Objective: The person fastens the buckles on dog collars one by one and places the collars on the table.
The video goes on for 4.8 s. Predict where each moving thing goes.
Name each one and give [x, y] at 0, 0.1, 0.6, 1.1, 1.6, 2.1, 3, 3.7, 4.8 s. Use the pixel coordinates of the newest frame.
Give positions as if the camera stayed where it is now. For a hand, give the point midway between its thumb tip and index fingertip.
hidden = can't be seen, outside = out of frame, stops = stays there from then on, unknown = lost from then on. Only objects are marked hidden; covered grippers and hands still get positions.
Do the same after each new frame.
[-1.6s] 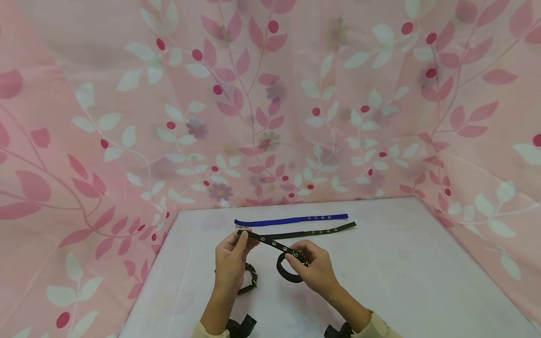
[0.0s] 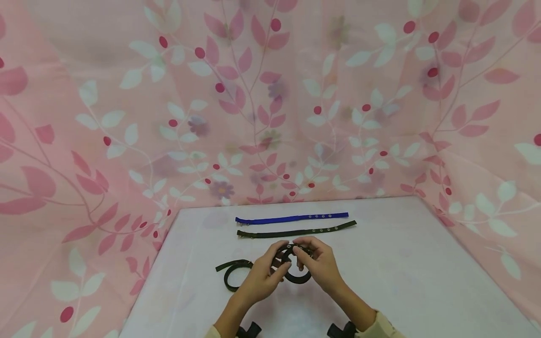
left hand: [289, 254] [288, 253] [280, 247] [281, 260] [282, 258] [282, 260] [281, 271] [274, 251] [239, 230]
right hand: [292, 248] [293, 248] [289, 260] [291, 263] [291, 259] [291, 259] [291, 273] [294, 258] [329, 232]

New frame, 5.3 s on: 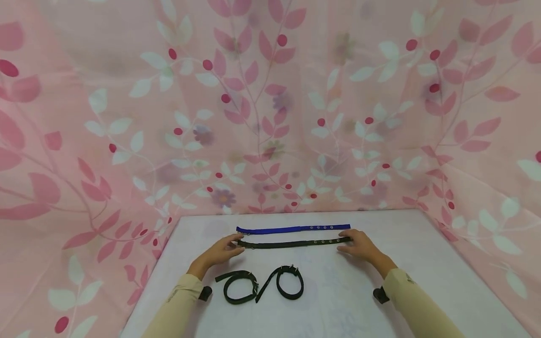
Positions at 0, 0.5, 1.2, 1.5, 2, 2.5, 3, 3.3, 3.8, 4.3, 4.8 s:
dark green dog collar with eyelets: [296, 244] [294, 248] [294, 246] [296, 244] [298, 249] [296, 255] [296, 262] [297, 266] [296, 266] [294, 280] [295, 289]
left hand: [242, 244] [241, 251] [238, 248] [238, 238] [231, 234] [233, 239] [232, 237] [235, 238] [239, 237] [258, 243] [272, 249]
right hand: [338, 244] [342, 249] [342, 242] [346, 235] [350, 234] [340, 238] [337, 241] [336, 239] [329, 241] [321, 250] [308, 260]

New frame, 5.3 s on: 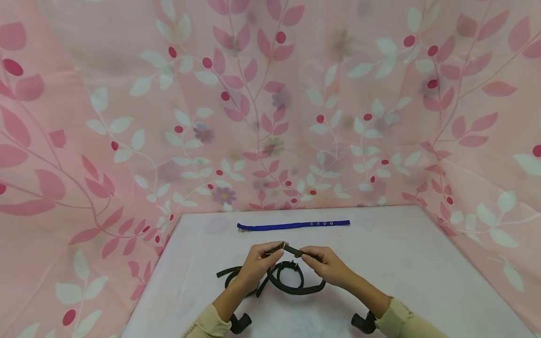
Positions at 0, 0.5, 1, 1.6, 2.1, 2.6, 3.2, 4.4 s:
dark green dog collar with eyelets: [296, 277] [297, 274] [298, 277] [293, 278] [292, 271] [290, 263] [294, 262] [292, 266]
left hand: [285, 250] [290, 252] [291, 252] [286, 248] [285, 247] [257, 226] [249, 223] [292, 268]
right hand: [297, 260] [291, 257] [287, 252] [283, 253] [285, 257] [287, 260] [292, 256] [292, 250]

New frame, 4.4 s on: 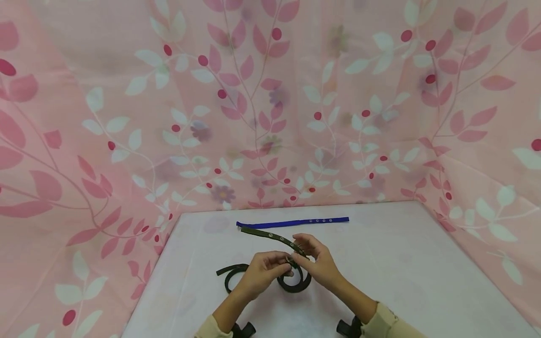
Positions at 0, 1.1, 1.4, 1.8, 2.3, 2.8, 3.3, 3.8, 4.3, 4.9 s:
dark green dog collar with eyelets: [291, 264] [286, 267] [286, 268] [282, 265] [275, 262] stops
left hand: [291, 265] [284, 266] [284, 266] [280, 260] [274, 255] [272, 253] [270, 251] [270, 251] [272, 254] [275, 257]
right hand: [291, 248] [295, 252] [296, 246] [301, 239] [301, 242] [297, 246] [294, 252] [294, 257] [294, 261] [289, 265]

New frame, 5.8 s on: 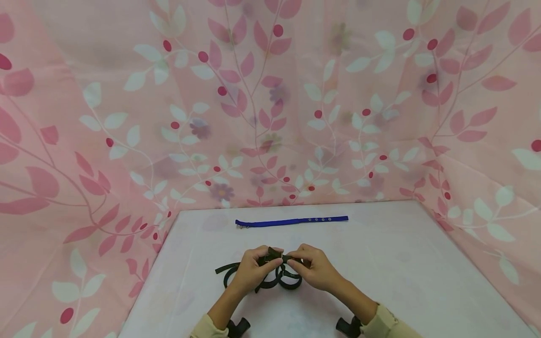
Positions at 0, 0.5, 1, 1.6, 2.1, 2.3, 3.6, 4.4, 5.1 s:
dark green dog collar with eyelets: [276, 265] [276, 264] [275, 264] [280, 263] [279, 263] [278, 262] [287, 262] [284, 271] [284, 263]
left hand: [281, 259] [278, 257] [276, 253] [280, 254] [279, 251] [276, 249] [252, 235] [244, 231] [272, 249]

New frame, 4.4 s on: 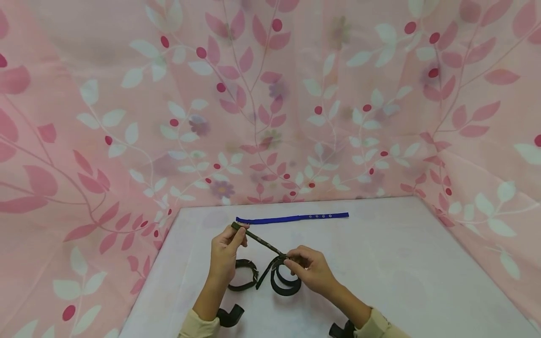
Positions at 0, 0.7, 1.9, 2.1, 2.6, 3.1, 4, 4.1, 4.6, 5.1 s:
dark green dog collar with eyelets: [284, 269] [284, 261] [280, 262] [280, 263] [278, 261] [271, 260] [271, 259] [271, 259] [273, 261] [274, 263]
left hand: [245, 229] [272, 246] [281, 258] [281, 258] [280, 258] [267, 250] [268, 253] [269, 254] [272, 259] [273, 261]
right hand: [284, 263] [290, 256] [289, 240] [290, 240] [290, 239] [290, 246] [289, 260] [289, 260] [289, 264] [285, 266]

